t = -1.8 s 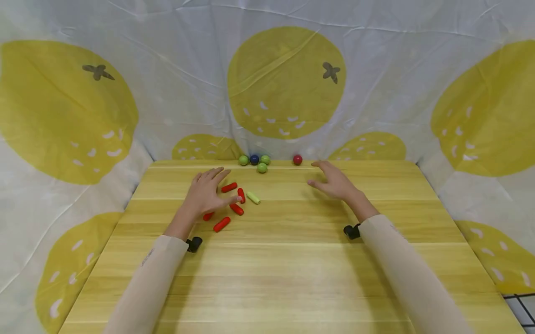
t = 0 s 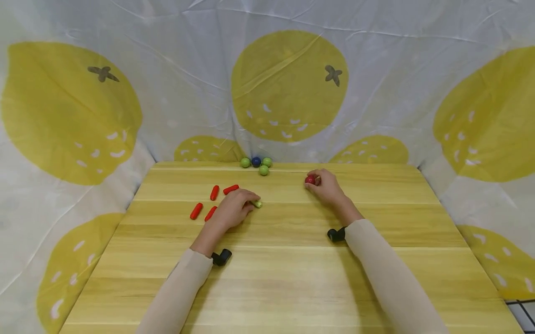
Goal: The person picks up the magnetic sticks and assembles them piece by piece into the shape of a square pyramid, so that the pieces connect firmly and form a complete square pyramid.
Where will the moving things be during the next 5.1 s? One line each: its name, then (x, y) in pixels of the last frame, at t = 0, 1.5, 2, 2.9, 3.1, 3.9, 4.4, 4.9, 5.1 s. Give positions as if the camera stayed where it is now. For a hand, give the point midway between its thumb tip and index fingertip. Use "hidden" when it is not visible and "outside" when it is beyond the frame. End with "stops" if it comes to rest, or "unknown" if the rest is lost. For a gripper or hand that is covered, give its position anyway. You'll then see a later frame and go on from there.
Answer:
red magnetic ball: (309, 180) (292, 208) (296, 209) (299, 210) stops
light green magnetic stick: (257, 203) (280, 209) (283, 210) (285, 211) stops
left hand: (251, 203) (277, 210) (281, 212) (281, 212) (277, 208) (255, 172) (261, 172) stops
right hand: (301, 179) (286, 210) (288, 208) (285, 213) stops

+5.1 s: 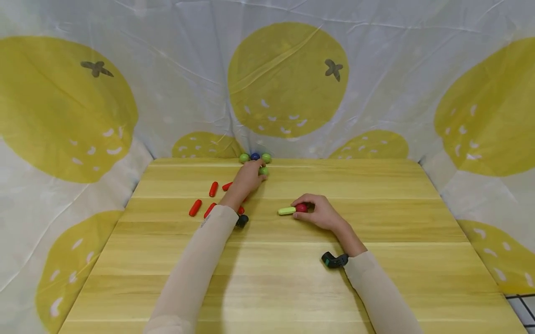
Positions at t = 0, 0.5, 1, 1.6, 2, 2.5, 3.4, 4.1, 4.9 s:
red magnetic ball: (302, 208) (302, 207) (302, 207) (300, 209) (302, 211) (302, 210) (308, 230) (311, 234) (303, 239)
light green magnetic stick: (287, 211) (287, 209) (287, 209) (286, 211) (288, 211) (289, 210) (294, 216) (303, 223) (298, 225)
green magnetic ball: (264, 172) (271, 193) (274, 209) (273, 211) (274, 211) (275, 210) (286, 210) (294, 210) (294, 212)
red magnetic stick: (242, 194) (242, 194) (242, 194) (242, 194) (242, 194) (242, 194) (244, 191) (256, 197) (277, 212)
left hand: (261, 172) (268, 193) (269, 211) (269, 213) (271, 213) (264, 207) (238, 190) (252, 197) (274, 213)

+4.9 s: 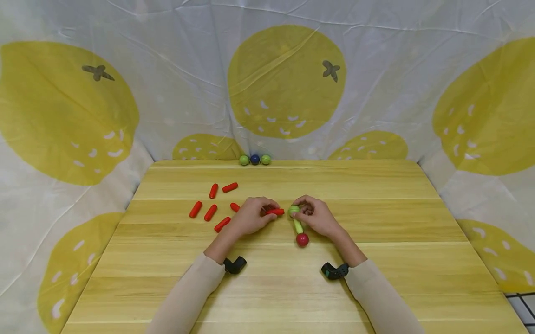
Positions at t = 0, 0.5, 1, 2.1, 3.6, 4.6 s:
red magnetic stick: (276, 212) (280, 213) (282, 214) (285, 215) (286, 216) (285, 209)
green magnetic ball: (244, 161) (244, 161) (244, 161) (244, 161) (240, 166) (269, 205)
left hand: (273, 214) (276, 214) (280, 215) (241, 171) (239, 166) (266, 206)

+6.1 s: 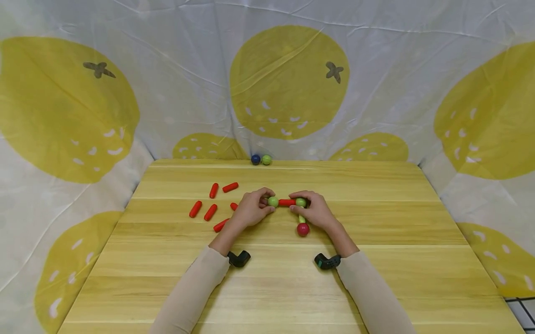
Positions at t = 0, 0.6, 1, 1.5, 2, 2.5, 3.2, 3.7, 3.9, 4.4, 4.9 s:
red magnetic ball: (303, 229) (293, 236) (296, 235) (293, 238) (290, 241) (289, 241) (272, 235) stops
light green magnetic stick: (302, 218) (300, 224) (304, 225) (303, 228) (302, 231) (304, 234) (288, 233) stops
green magnetic ball: (301, 202) (308, 210) (308, 213) (309, 218) (310, 223) (315, 227) (303, 234) (303, 234) (303, 234) stops
red magnetic stick: (287, 202) (295, 204) (299, 204) (300, 206) (304, 212) (307, 218) (301, 221) stops
green magnetic ball: (273, 201) (283, 199) (289, 198) (292, 200) (291, 202) (300, 203) (298, 205) (298, 206) (298, 208) (303, 209) (303, 209)
red magnetic stick: (234, 206) (234, 206) (239, 210) (250, 209) (266, 212) (274, 207) (285, 205) (285, 206) stops
left hand: (270, 203) (242, 198) (234, 208) (245, 210) (261, 212) (269, 208) (279, 206) (279, 206) (279, 207) (260, 205) (234, 191)
right hand: (284, 202) (288, 205) (291, 205) (295, 209) (288, 203) (293, 203) (292, 204) (288, 205) (285, 207) (289, 209) (289, 210)

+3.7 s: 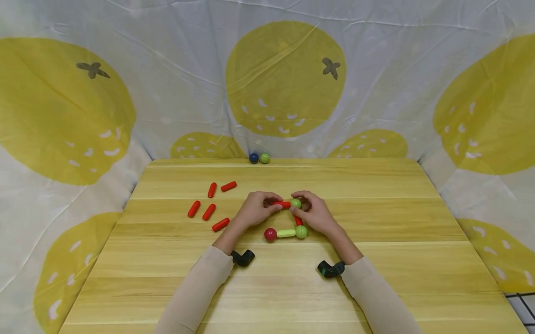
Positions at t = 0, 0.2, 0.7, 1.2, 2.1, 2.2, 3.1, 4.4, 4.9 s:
blue magnetic ball: (253, 158) (253, 158) (253, 158) (253, 158) (255, 160) (255, 160) (250, 184) (270, 207) (272, 205)
left hand: (277, 205) (278, 205) (258, 204) (232, 190) (252, 163) (253, 164) (250, 186) (269, 209) (248, 210)

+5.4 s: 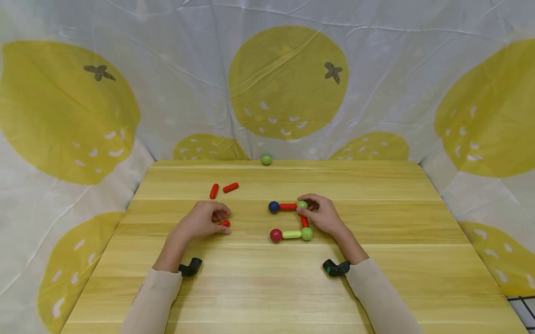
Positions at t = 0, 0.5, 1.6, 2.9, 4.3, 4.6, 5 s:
red magnetic stick: (224, 224) (238, 222) (271, 220) stops
left hand: (225, 225) (238, 218) (267, 217) (268, 219) (240, 206) (218, 207) (211, 210)
right hand: (292, 206) (292, 205) (292, 205) (301, 237) (300, 216) (298, 217) (296, 218)

